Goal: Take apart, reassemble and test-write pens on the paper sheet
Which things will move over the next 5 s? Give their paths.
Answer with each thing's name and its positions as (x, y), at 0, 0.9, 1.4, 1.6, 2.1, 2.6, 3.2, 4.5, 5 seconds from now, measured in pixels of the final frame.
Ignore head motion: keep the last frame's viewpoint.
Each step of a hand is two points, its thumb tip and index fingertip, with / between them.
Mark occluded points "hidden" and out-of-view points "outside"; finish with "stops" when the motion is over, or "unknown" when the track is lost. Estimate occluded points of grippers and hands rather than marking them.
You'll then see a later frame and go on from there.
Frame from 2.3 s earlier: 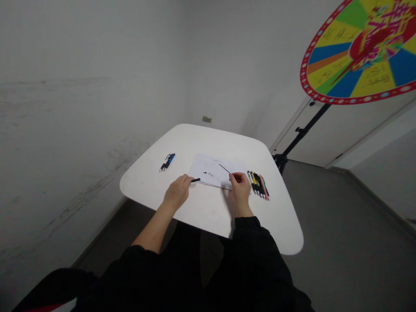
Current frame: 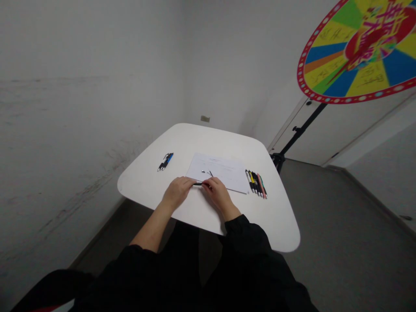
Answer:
black pen grip sleeve: (198, 184) (198, 186) (199, 185) (198, 182) (197, 180) (197, 181) (197, 181) (213, 181) (225, 174)
left hand: (192, 185)/(197, 183) (191, 183)/(193, 175) (190, 181)/(191, 176) (188, 179)/(189, 176) stops
right hand: (203, 185)/(201, 185) (201, 189)/(197, 187) (203, 188)/(200, 184) (204, 186)/(203, 183) (220, 178)/(218, 177) (220, 176)/(218, 176) (219, 175)/(218, 177) (215, 183)/(214, 182) (225, 175)/(225, 176)

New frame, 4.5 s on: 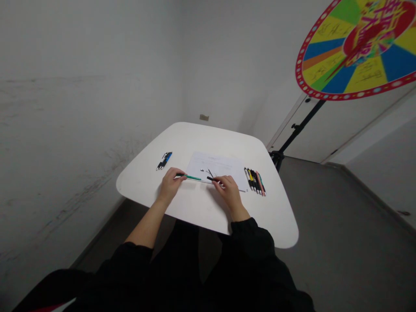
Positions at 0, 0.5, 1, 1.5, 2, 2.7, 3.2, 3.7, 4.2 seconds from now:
green pen barrel: (189, 177) (189, 178) (189, 178) (191, 179) (192, 182) (231, 174) (230, 176) stops
black pen grip sleeve: (211, 179) (223, 172) (221, 176) stops
left hand: (185, 176)/(184, 175) (185, 176)/(185, 176) (185, 176)/(185, 176) (187, 177)/(186, 177) (189, 180)/(188, 177) (187, 180)/(191, 176) (188, 183)/(194, 178) stops
right hand: (214, 181)/(212, 180) (224, 173)/(224, 174) (223, 178)/(224, 178) (220, 175)/(218, 175) (202, 187)/(201, 188) (235, 181)/(235, 185) (233, 184)/(234, 185) stops

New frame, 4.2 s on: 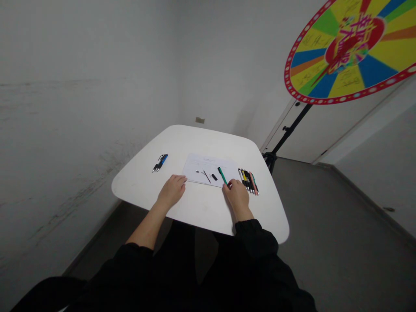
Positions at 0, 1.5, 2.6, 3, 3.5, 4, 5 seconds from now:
green pen barrel: (223, 177) (223, 171) (193, 183) stops
black pen grip sleeve: (214, 177) (214, 177) (214, 176) (214, 177) (207, 180) (207, 180) (200, 184)
right hand: (226, 184)/(228, 186) (231, 178)/(229, 180) (217, 178)/(216, 177) (217, 179)/(216, 180) (211, 181)/(209, 180) (210, 182)/(208, 180) (202, 186)/(201, 185)

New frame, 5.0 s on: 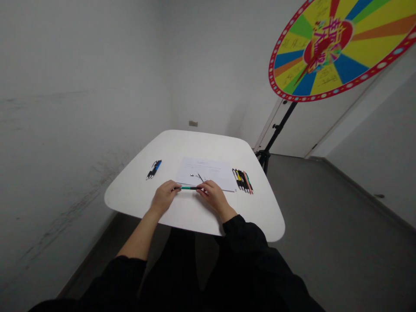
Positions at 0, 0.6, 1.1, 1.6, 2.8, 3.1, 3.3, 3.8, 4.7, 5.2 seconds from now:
right hand: (197, 190)/(196, 189) (212, 179)/(209, 179) (206, 178)/(205, 180) (208, 179)/(207, 181) (207, 178)/(205, 179) (202, 183)/(200, 182) (201, 182)/(201, 182) (199, 184)/(200, 184) (204, 181)/(202, 181) (207, 184)/(207, 185)

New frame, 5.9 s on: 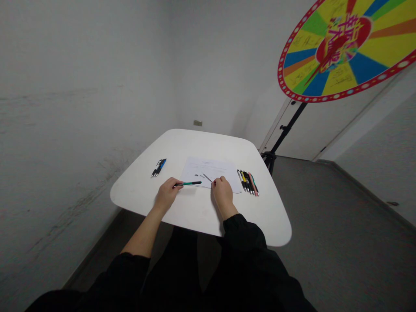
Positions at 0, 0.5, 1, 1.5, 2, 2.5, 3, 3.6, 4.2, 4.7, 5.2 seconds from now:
thin ink refill: (208, 179) (209, 179) (207, 175) (210, 180) (213, 180) (207, 182) (206, 186) (204, 187) hidden hidden hidden
right hand: (215, 182)/(213, 184) (216, 182)/(214, 184) (213, 180)/(212, 182) (220, 182)/(217, 182) (222, 181)/(219, 181) (216, 183)/(214, 184) (210, 186)/(209, 186) (206, 188)/(206, 187) (206, 186)/(204, 189) (209, 177)/(207, 178) (204, 177)/(203, 178)

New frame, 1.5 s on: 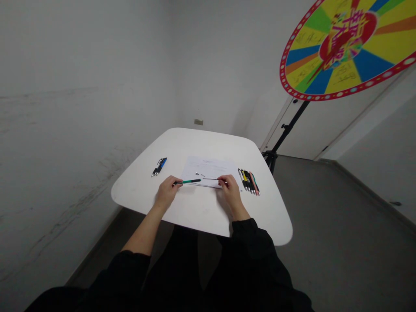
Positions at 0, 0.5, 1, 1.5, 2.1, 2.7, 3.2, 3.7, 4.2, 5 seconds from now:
thin ink refill: (211, 179) (214, 179) (208, 181) (207, 185) (205, 186) hidden hidden hidden hidden hidden
right hand: (221, 181)/(218, 181) (223, 180)/(220, 180) (217, 182)/(214, 183) (211, 185)/(209, 185) (207, 187)/(206, 186) (207, 185)/(205, 188) (210, 176)/(207, 177) (205, 176)/(203, 177) (206, 175)/(205, 176) (209, 178)/(208, 179)

